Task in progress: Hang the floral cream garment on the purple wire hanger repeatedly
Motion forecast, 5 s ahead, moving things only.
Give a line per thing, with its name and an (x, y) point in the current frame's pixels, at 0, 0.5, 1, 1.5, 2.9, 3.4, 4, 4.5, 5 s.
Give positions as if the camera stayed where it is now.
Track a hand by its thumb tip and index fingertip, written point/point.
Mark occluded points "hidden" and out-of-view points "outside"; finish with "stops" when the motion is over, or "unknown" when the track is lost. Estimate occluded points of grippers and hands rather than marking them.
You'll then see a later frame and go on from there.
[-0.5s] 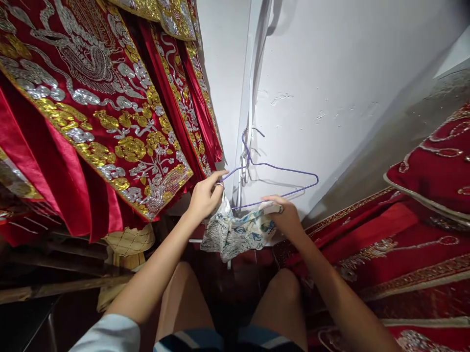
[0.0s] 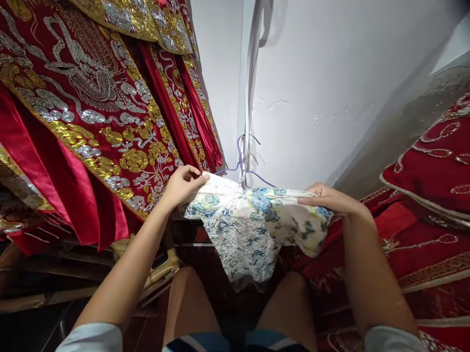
floral cream garment: (248, 227) (247, 233) (230, 241) (208, 274) (261, 242) (242, 225) (234, 230) (225, 226) (226, 228)
purple wire hanger: (248, 178) (244, 178) (199, 204) (191, 235) (274, 186) (259, 172) (247, 179) (245, 175) (240, 178)
left hand: (209, 178)/(204, 179) (212, 188)/(212, 187) (194, 168)/(196, 190) (229, 193)/(232, 225) (212, 215)/(225, 217) (211, 216)/(212, 222) (199, 225)/(200, 217) (207, 231)/(211, 233) (201, 239)/(188, 235)
right hand: (296, 200)/(302, 205) (314, 192)/(295, 192) (271, 251)/(249, 236) (276, 219)/(280, 235) (349, 202)/(341, 202) (322, 192)/(314, 192) (305, 207)/(300, 203) (238, 234)/(234, 246) (248, 254)/(247, 269)

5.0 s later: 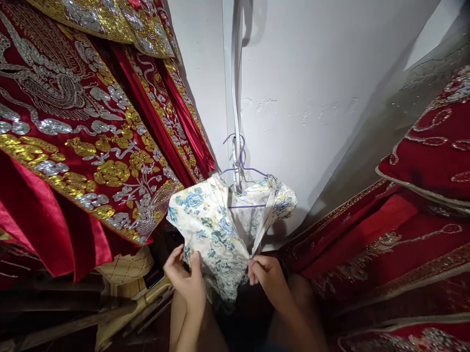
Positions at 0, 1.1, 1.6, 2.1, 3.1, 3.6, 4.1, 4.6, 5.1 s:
floral cream garment: (224, 238) (246, 231) (241, 235) (229, 222) (267, 282) (242, 295) (235, 254) (236, 245) (242, 246)
purple wire hanger: (241, 181) (241, 181) (241, 181) (241, 181) (241, 181) (241, 181) (241, 181) (241, 181) (259, 187)
left hand: (198, 253)/(183, 250) (264, 272)/(263, 278) (246, 197)/(251, 195) (171, 189)/(176, 197) (266, 242)/(269, 249) (242, 247)/(244, 242) (203, 269)/(199, 282) (188, 243)/(194, 238) (218, 189)/(219, 174)
right hand: (249, 264)/(250, 280) (252, 178)/(250, 189) (251, 198)/(249, 209) (249, 232)/(251, 244) (271, 251)/(272, 263) (249, 261)/(238, 270) (252, 194)/(249, 192) (266, 202)/(277, 208) (269, 212)/(274, 219)

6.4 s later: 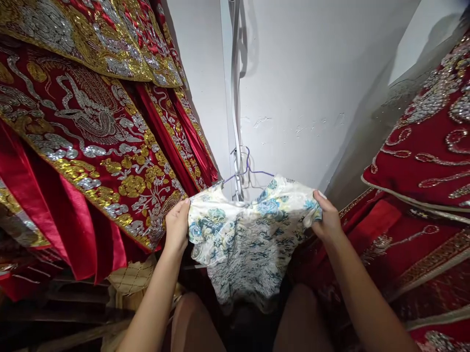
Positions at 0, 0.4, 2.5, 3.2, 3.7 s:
floral cream garment: (250, 240) (264, 250) (223, 249) (250, 237) (240, 239)
purple wire hanger: (248, 178) (260, 201) (241, 194) (237, 190) (237, 190)
left hand: (193, 200)/(195, 204) (219, 228)/(214, 201) unknown
right hand: (313, 191)/(300, 193) (340, 236)/(320, 230) (255, 267)/(260, 280) (250, 280)/(256, 291) (249, 217)/(251, 228)

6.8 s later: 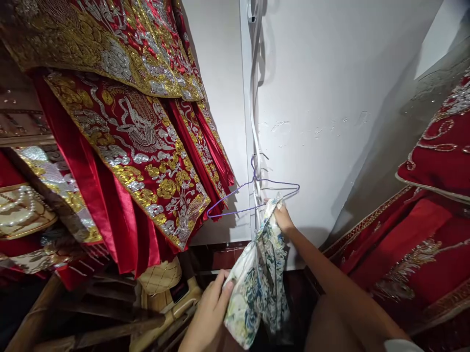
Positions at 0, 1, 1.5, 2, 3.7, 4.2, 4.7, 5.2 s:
floral cream garment: (261, 274) (267, 258) (286, 250) (273, 245) (261, 235) (266, 250) (256, 241) (252, 237)
purple wire hanger: (254, 194) (265, 197) (263, 191) (261, 190) (280, 173) (269, 194) (275, 188) (275, 188)
left hand: (235, 286)/(237, 287) (232, 205)/(231, 207) (228, 198)/(229, 203) (216, 215)/(216, 216) unknown
right hand: (270, 201)/(267, 206) (301, 209)/(310, 189) unknown

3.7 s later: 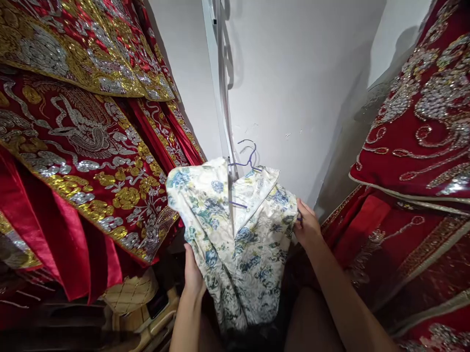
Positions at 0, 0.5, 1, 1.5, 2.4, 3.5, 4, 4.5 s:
floral cream garment: (236, 240) (242, 254) (233, 245) (229, 242) (245, 245) (252, 251) (257, 297) (245, 264)
purple wire hanger: (248, 178) (236, 200) (238, 195) stops
right hand: (295, 200)/(291, 202) (307, 227)/(299, 227) (252, 264)/(257, 276) (248, 270)/(251, 278) (246, 207)/(248, 213) (267, 263)/(274, 272) (254, 277)/(250, 275) (254, 214)/(251, 209)

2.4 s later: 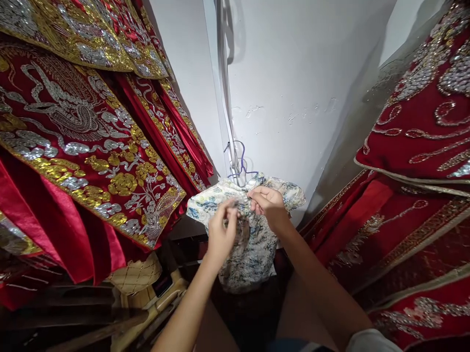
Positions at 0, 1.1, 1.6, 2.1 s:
floral cream garment: (246, 230) (251, 236) (258, 277) (245, 248)
left hand: (238, 213)/(239, 203) (212, 224)/(214, 227) (259, 231)/(262, 232) (211, 254)/(208, 260)
right hand: (247, 194)/(249, 199) (266, 247)/(273, 255) (254, 259)/(250, 258) (255, 201)/(251, 196)

